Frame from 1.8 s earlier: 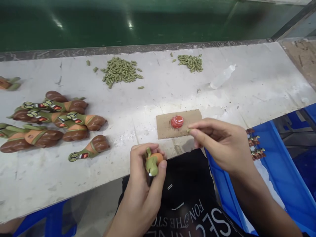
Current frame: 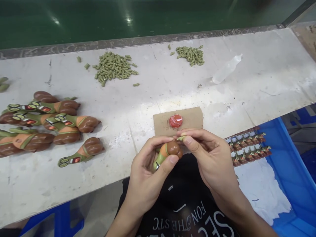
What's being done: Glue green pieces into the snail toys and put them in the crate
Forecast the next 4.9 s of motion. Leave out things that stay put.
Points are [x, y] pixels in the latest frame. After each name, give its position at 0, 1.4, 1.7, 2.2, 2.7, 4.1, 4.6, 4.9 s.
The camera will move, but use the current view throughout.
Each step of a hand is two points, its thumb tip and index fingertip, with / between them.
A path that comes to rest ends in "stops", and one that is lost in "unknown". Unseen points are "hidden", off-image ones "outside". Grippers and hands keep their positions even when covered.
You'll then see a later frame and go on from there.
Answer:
brown and green snail toy: [168, 153] [144, 156] [147, 154] [145, 163] [161, 161] [162, 155] [173, 153] [174, 152]
small green piece: [180, 139] [157, 134] [156, 132] [151, 135] [161, 136] [162, 138] [168, 142] [169, 142]
small green piece: hidden hidden [187, 81] [191, 108] [184, 156] [181, 128] [184, 141] [183, 142]
left hand: [178, 151]/[174, 142] [153, 148]/[159, 144] [157, 148]/[161, 148] [171, 151]/[163, 150] [182, 151]/[172, 153] [168, 155]/[171, 149] [179, 155]/[178, 146] [180, 154]/[178, 145]
right hand: [182, 137]/[180, 137] [194, 71]/[183, 73] [190, 83]/[185, 84] [189, 111]/[189, 113] [183, 161]/[184, 159] [184, 125]/[180, 127] [183, 141]/[183, 138] [183, 140]/[182, 141]

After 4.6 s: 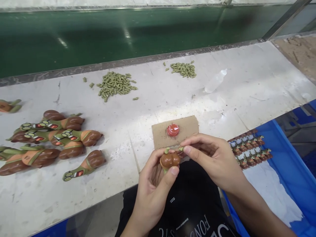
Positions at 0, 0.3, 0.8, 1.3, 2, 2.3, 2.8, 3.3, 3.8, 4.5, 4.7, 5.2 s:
brown and green snail toy: [169, 161] [171, 160] [174, 164] [193, 178] [216, 185] [249, 172] [251, 179] [247, 184] [247, 184] hidden hidden hidden
brown and green snail toy: [86, 166] [86, 166] [86, 166] [86, 166] [86, 166] [86, 166] [86, 166] [86, 166] [87, 165] [114, 186] [129, 179] [161, 174]
small green piece: [166, 151] [167, 151] [173, 156] [196, 180] hidden hidden hidden hidden hidden hidden hidden hidden
small green piece: [181, 149] [180, 151] [181, 156] [198, 168] hidden hidden hidden hidden hidden hidden hidden hidden
small green piece: hidden hidden hidden hidden hidden hidden hidden hidden hidden [133, 105] [167, 126] [174, 128]
left hand: [177, 163]/[176, 154] [178, 162]/[176, 154] [180, 167]/[178, 158] [194, 183]/[197, 170] [215, 184]/[206, 171] [218, 176]/[206, 164] [211, 172]/[201, 163] [193, 193]/[198, 182] [99, 164]/[90, 156] [126, 176]/[121, 162] [133, 169]/[140, 157] [169, 169]/[172, 162]
right hand: [179, 149]/[180, 147] [180, 149]/[179, 150] [183, 155]/[177, 159] [201, 169]/[198, 170] [217, 188]/[204, 187] [241, 179]/[236, 171] [241, 175]/[244, 175] unknown

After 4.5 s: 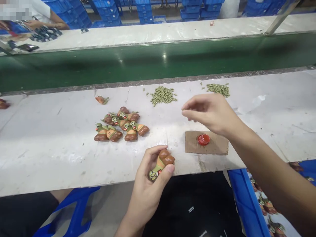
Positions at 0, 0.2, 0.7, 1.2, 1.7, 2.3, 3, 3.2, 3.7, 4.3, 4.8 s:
brown and green snail toy: [162, 164] [173, 162] [197, 167] [201, 163] [204, 161] [205, 164] [205, 167] [204, 167] [192, 153] [188, 154] [177, 158]
small green piece: [183, 111] [208, 130] [209, 134] [215, 145] [212, 153] [211, 155] [212, 159] [211, 159] [189, 143] [188, 144] [178, 144]
left hand: [171, 159]/[165, 150] [179, 155]/[178, 150] [204, 165]/[203, 162] [206, 163]/[205, 156] [210, 162]/[210, 155] [210, 165]/[212, 157] [211, 169]/[214, 159] [210, 170]/[213, 160] [188, 151]/[192, 148] [186, 150]/[189, 150] [189, 160]/[181, 152]
right hand: [182, 113]/[183, 114] [205, 130]/[208, 132] [212, 134]/[208, 137] [215, 142]/[215, 145] [213, 150]/[214, 151] [212, 154]/[211, 154] [212, 158]/[211, 158] [210, 159]/[211, 158] [221, 115]/[216, 109] [212, 89]/[207, 92] [220, 116]/[220, 120]

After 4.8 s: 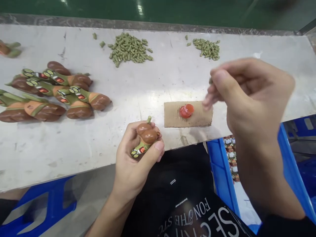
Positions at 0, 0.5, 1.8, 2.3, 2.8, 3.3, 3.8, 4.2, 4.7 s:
brown and green snail toy: [146, 139] [172, 150] [176, 138] [180, 136] [182, 140] [190, 157] [208, 177] [252, 175] [246, 172]
small green piece: [149, 120] [181, 130] [174, 123] [179, 124] [184, 131] [192, 145] hidden hidden hidden
small green piece: [211, 80] [197, 154] [199, 107] [194, 125] [192, 130] [201, 149] hidden hidden hidden
left hand: [164, 139]/[155, 130] [198, 149]/[186, 141] [188, 138]/[184, 133] [194, 137]/[187, 132] [193, 143]/[189, 136] [198, 161]/[195, 152] [223, 182]/[216, 178] [207, 167]/[200, 164] [209, 170]/[200, 166]
right hand: [209, 73]/[209, 78] [195, 157]/[196, 152] [202, 108]/[196, 110] [194, 123]/[193, 123] [193, 130]/[189, 132] [212, 148]/[210, 137] [218, 179]/[208, 169] [245, 166]/[248, 168] [247, 163]/[249, 169]

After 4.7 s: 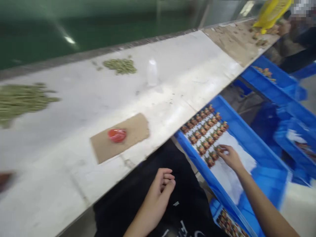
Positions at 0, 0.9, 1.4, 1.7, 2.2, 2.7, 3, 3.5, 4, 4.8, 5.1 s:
brown and green snail toy: hidden outside outside outside [82, 185] [77, 191] [66, 199] [83, 195] [89, 185] [95, 182] [93, 181]
small green piece: hidden hidden hidden [62, 113] [116, 141] [99, 147] [82, 175] [98, 180] [108, 137] [109, 139] [103, 148]
left hand: [176, 176]/[172, 174] outside [11, 193]/[1, 181] [0, 204]/[22, 185] [89, 187]/[103, 164] [84, 181]/[101, 171] [99, 183]/[91, 178] [114, 179]/[105, 184] [95, 181]/[102, 173] [110, 177]/[106, 169] [110, 176]/[104, 168]
right hand: [216, 143]/[220, 146] [71, 108]/[68, 106] [59, 108]/[63, 108] [61, 115]/[61, 116] [116, 141]/[115, 140] [106, 147]/[91, 147] [93, 172]/[72, 175] [103, 180]/[87, 180] [114, 135]/[103, 141] [116, 135]/[103, 144] [106, 144]/[100, 148]

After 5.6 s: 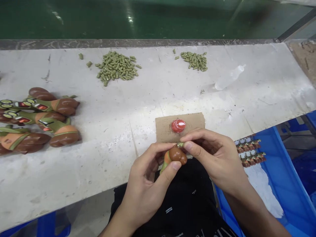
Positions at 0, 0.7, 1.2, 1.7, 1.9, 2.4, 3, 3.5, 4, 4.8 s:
brown and green snail toy: [174, 158] [169, 155] [166, 156] [166, 157] [165, 156] [152, 163] [165, 162] [171, 159] [169, 157] [171, 159]
small green piece: [180, 145] [172, 141] [171, 143] [171, 145] [170, 143] [153, 142] [169, 143] [173, 144] [169, 143] [173, 149]
small green piece: hidden hidden hidden [184, 74] [185, 80] [193, 107] [191, 137] [184, 126] [183, 144] [179, 148]
left hand: [179, 158]/[180, 149] [168, 153]/[172, 147] [166, 153]/[167, 149] [165, 155]/[167, 149] [164, 153]/[165, 148] [168, 159]/[154, 150] [178, 158]/[170, 148] [180, 162]/[178, 155] [179, 160]/[178, 152] [181, 164]/[180, 154]
right hand: [182, 141]/[181, 142] [183, 130]/[178, 124] [194, 68]/[184, 68] [191, 77]/[183, 71] [185, 77]/[180, 76] [189, 107]/[189, 111] [192, 136]/[190, 137] [188, 125]/[181, 129] [183, 141]/[182, 142] [181, 148]/[177, 152]

